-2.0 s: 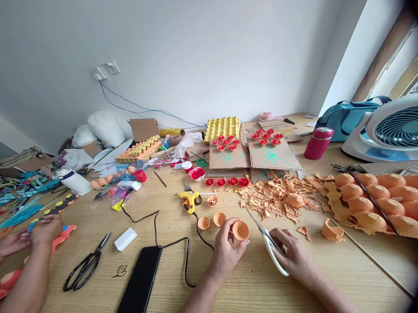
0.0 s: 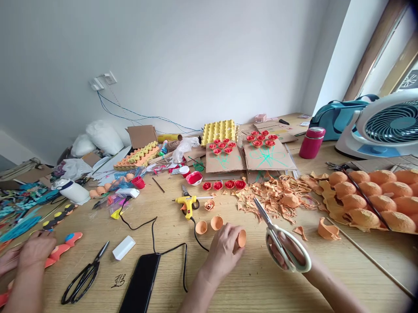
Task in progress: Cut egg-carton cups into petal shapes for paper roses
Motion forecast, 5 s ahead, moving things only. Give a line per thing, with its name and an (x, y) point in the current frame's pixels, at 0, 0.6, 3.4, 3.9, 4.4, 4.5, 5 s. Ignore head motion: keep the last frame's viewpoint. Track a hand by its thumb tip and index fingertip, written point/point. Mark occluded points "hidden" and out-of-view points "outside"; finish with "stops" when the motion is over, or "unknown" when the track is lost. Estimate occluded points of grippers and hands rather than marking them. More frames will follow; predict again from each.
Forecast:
white-handled scissors: (276, 233) (279, 235) (275, 230) (265, 231) (266, 227) (266, 226) (254, 241)
orange egg-carton cup: (241, 238) (241, 242) (227, 212) (227, 212) (232, 211) (232, 211) (224, 227)
right hand: (276, 232)/(269, 247) (280, 230)/(272, 246) (273, 232)/(265, 236) (266, 240)/(261, 241) (265, 235)/(261, 238) (265, 235)/(261, 238) (251, 251)/(255, 252)

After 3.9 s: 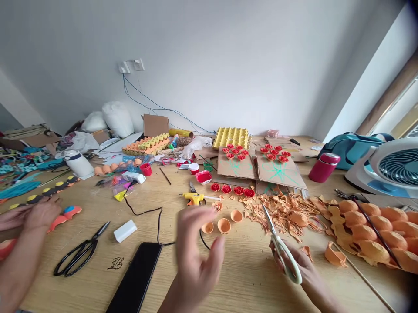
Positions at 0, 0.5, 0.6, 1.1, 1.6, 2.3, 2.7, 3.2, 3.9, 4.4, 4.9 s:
white-handled scissors: (277, 243) (276, 239) (276, 239) (262, 251) (264, 248) (262, 253) (259, 253) (259, 253) (261, 253) stops
orange egg-carton cup: (236, 217) (240, 216) (240, 217) (234, 231) (236, 236) (235, 231) (241, 234) (244, 237) (245, 239) (245, 239) (245, 236)
left hand: (226, 218)/(221, 201) (240, 223)/(243, 212) (240, 222)/(243, 213) (243, 235)/(239, 225) (244, 240)/(245, 228) (241, 237)/(237, 216) (246, 242)/(244, 224) (247, 247)/(244, 220) (249, 250)/(247, 233) (248, 250)/(247, 232) (249, 248)/(248, 229)
right hand: (279, 251)/(270, 252) (276, 247)/(269, 250) (275, 247)/(269, 250) (258, 260)/(260, 262) (261, 257)/(261, 258) (260, 263)/(262, 262) (258, 263)/(261, 263) (259, 263)/(262, 262) (260, 265)/(266, 265) (262, 264)/(270, 270) (263, 263)/(274, 273)

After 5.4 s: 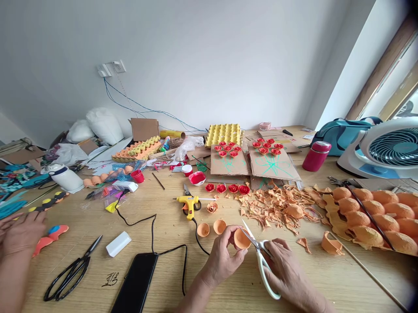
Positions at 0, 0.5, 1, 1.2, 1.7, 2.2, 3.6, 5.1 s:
white-handled scissors: (259, 252) (260, 254) (260, 252) (260, 253) (260, 254) (259, 254) (260, 256) (278, 240)
left hand: (244, 250)/(244, 232) (241, 249)/(241, 228) (244, 253)/(243, 234) (243, 251)/(242, 233) (241, 246)/(240, 231) (242, 249)/(241, 235) (235, 239)/(241, 234) (231, 236)/(238, 225)
right hand: (260, 261)/(268, 266) (261, 261)/(271, 270) (260, 261)/(270, 267) (261, 261)/(270, 269) (262, 261)/(271, 271) (261, 263)/(269, 270) (262, 263)/(271, 272) (274, 245)/(273, 253)

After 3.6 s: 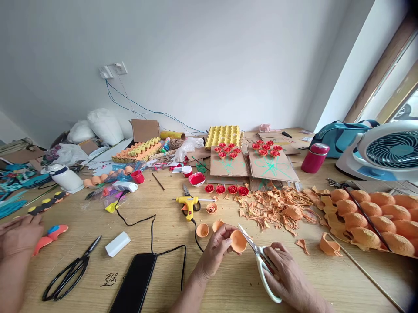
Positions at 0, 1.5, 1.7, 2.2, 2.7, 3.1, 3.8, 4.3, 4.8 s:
white-handled scissors: (259, 257) (276, 241) (270, 249) (266, 245) (268, 239) (269, 239) (266, 242) (266, 241) (270, 244)
orange egg-carton cup: (238, 242) (235, 238) (234, 234) (224, 224) (229, 218) (233, 213) stops
orange egg-carton cup: (218, 226) (218, 226) (218, 226) (218, 226) (218, 226) (219, 227) (219, 228) (221, 224) (249, 233)
left hand: (233, 240)/(240, 235) (230, 236)/(236, 226) (230, 235)/(235, 222) (223, 229)/(223, 215) (228, 225)/(229, 210) (230, 219)/(234, 214) (221, 232)/(220, 215) (223, 232)/(224, 217) (241, 234)/(241, 233)
right hand: (260, 264)/(269, 273) (272, 245)/(271, 254) (265, 254)/(269, 264) (266, 251)/(277, 265) (267, 244)/(278, 255) (268, 246)/(278, 256) (266, 249)/(275, 257) (264, 249)/(273, 256) (265, 249)/(268, 256)

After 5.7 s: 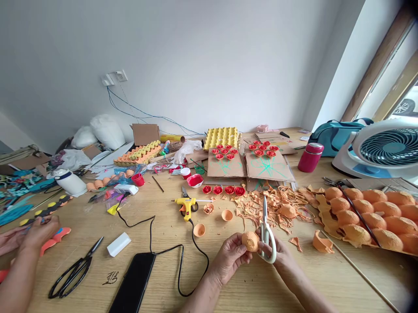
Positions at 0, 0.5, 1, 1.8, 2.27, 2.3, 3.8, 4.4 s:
white-handled scissors: (266, 230) (269, 230) (268, 232) (267, 232) (271, 230) (271, 230) (252, 250) (252, 252)
orange egg-carton cup: (250, 242) (252, 240) (252, 242) (253, 238) (253, 239) (253, 239) (232, 229) (235, 229)
left hand: (248, 244)/(249, 242) (249, 244)/(250, 248) (250, 245)/(249, 247) (253, 246)/(251, 251) (250, 244)/(250, 244) (249, 244)/(249, 244) (230, 229)/(233, 227) (238, 235)/(235, 224)
right hand: (259, 241)/(255, 234) (260, 242)/(257, 234) (259, 246)/(258, 234) (264, 237)/(262, 244) (265, 237)/(260, 232) (265, 238)/(260, 232) (251, 260)/(257, 262) (251, 261)/(258, 262)

